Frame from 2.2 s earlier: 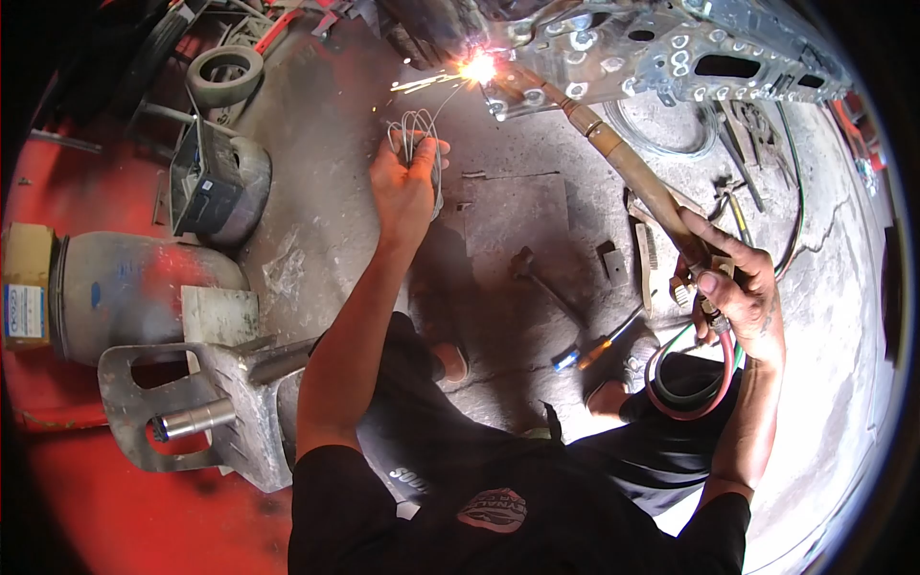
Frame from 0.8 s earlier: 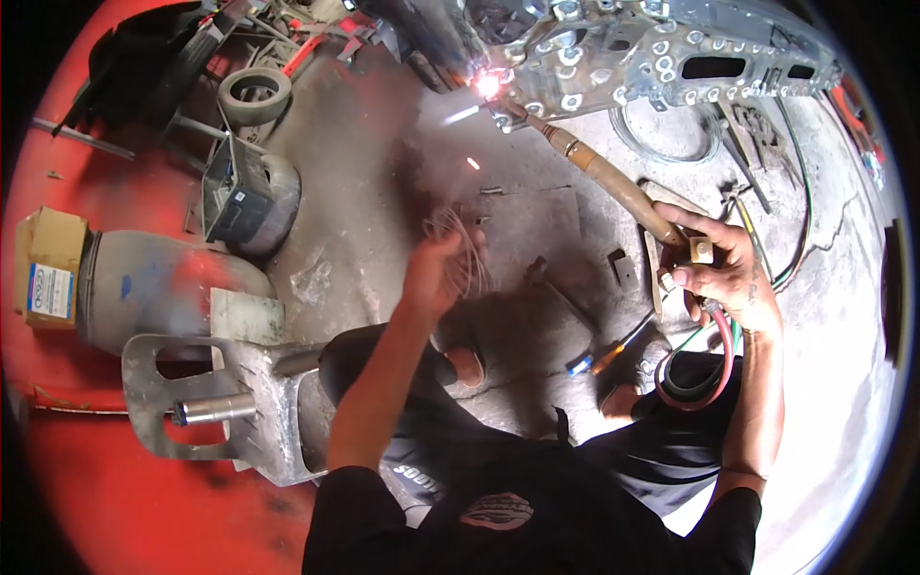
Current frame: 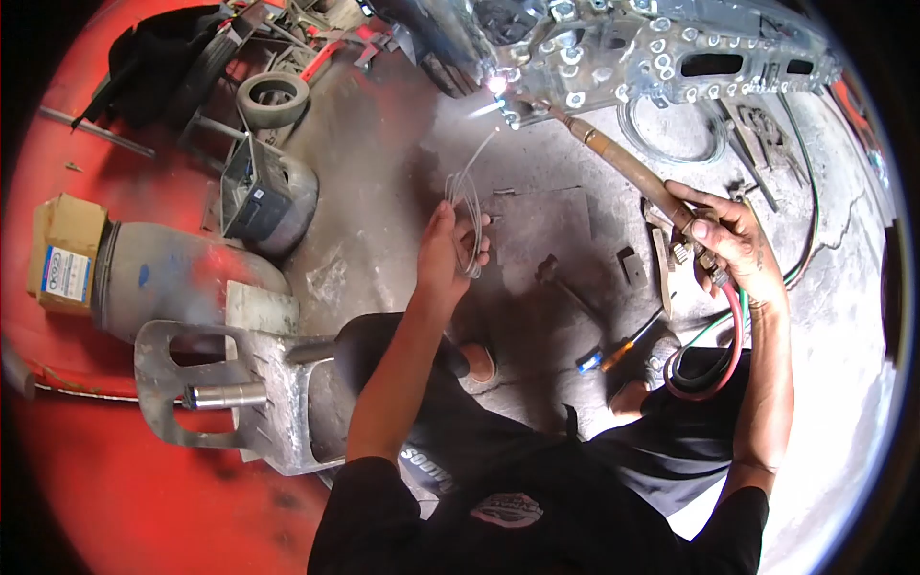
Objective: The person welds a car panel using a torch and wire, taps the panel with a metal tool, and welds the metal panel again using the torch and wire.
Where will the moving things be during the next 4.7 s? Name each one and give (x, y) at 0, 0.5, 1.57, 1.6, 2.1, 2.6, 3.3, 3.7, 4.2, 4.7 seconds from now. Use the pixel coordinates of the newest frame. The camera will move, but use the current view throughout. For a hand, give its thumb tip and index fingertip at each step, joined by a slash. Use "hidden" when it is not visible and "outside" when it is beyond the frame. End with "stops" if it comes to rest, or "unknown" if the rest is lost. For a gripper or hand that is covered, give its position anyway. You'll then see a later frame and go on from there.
brass gas welding torch: (635, 174) (631, 159) (626, 153) stops
small coil of filler wire: (464, 216) (454, 180) (471, 165) stops
left hand: (445, 207)/(462, 206) (446, 178)/(458, 169) (470, 165)/(480, 159) stops
right hand: (695, 226)/(674, 192) (687, 210)/(665, 179) (684, 201)/(665, 174) (684, 201)/(664, 174) (682, 201)/(662, 175) (679, 201)/(661, 173) (678, 202)/(660, 173) stops

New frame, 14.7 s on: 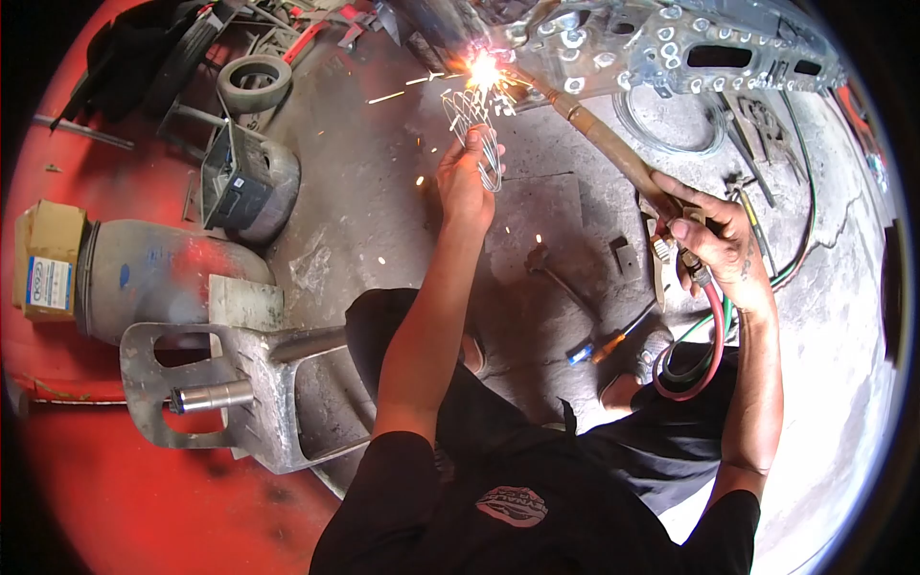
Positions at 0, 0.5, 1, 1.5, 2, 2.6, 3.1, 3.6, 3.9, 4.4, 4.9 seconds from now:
brass gas welding torch: (625, 158) (625, 158) (627, 158) (626, 158) (628, 171) (649, 195) (654, 203) (653, 207) (647, 203) (635, 212) (629, 210)
small coil of filler wire: (474, 137) (479, 138) (479, 136) (479, 136) (476, 162) (464, 195) (390, 43) (506, 46) (486, 71) (394, 126) (471, 141)
left hand: (475, 130)/(484, 130) (472, 131)/(485, 129) (476, 129)/(486, 128) (479, 131)/(486, 127) (474, 150)/(480, 151) (439, 199)/(437, 189) (343, 72)/(352, 28) (518, 54)/(500, 20) (507, 81)/(505, 77) (411, 103)/(428, 79) (476, 136)/(480, 118)
right hand: (674, 226)/(659, 184) (674, 228)/(659, 184) (676, 226)/(661, 184) (674, 225)/(660, 185) (678, 237)/(662, 196) (693, 266)/(675, 220) (697, 273)/(679, 226) (693, 282)/(673, 234) (692, 279)/(670, 230) (684, 281)/(665, 233) (677, 277)/(658, 229)

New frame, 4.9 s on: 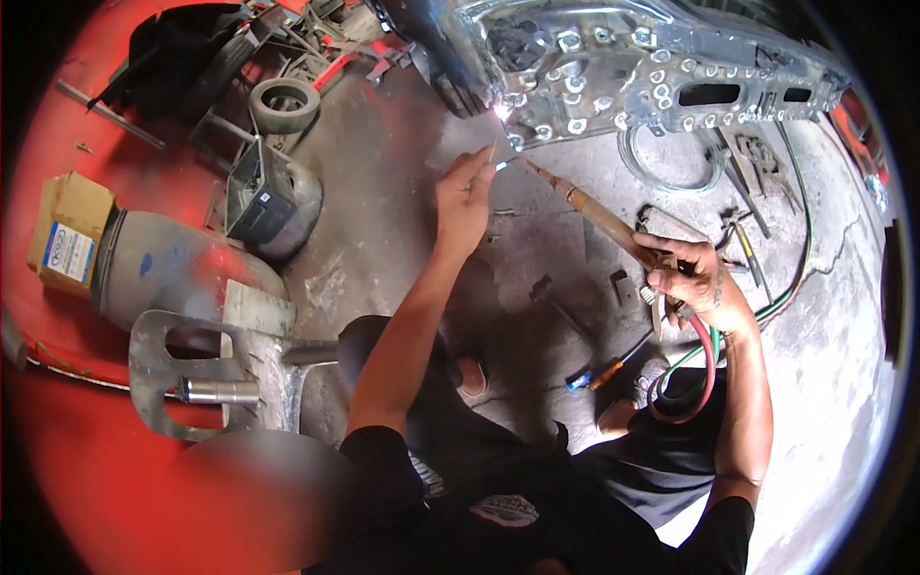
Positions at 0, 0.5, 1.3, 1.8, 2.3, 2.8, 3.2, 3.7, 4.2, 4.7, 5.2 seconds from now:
brass gas welding torch: (612, 226) (611, 199) (600, 186) stops
small coil of filler wire: (484, 170) (446, 247) (477, 249) (482, 248) stops
left hand: (489, 166)/(493, 151) (440, 203)/(445, 192) (461, 206)/(468, 198) (465, 203)/(471, 194) stops
right hand: (653, 278)/(639, 243) (652, 262)/(645, 225) (638, 255)/(633, 214) stops

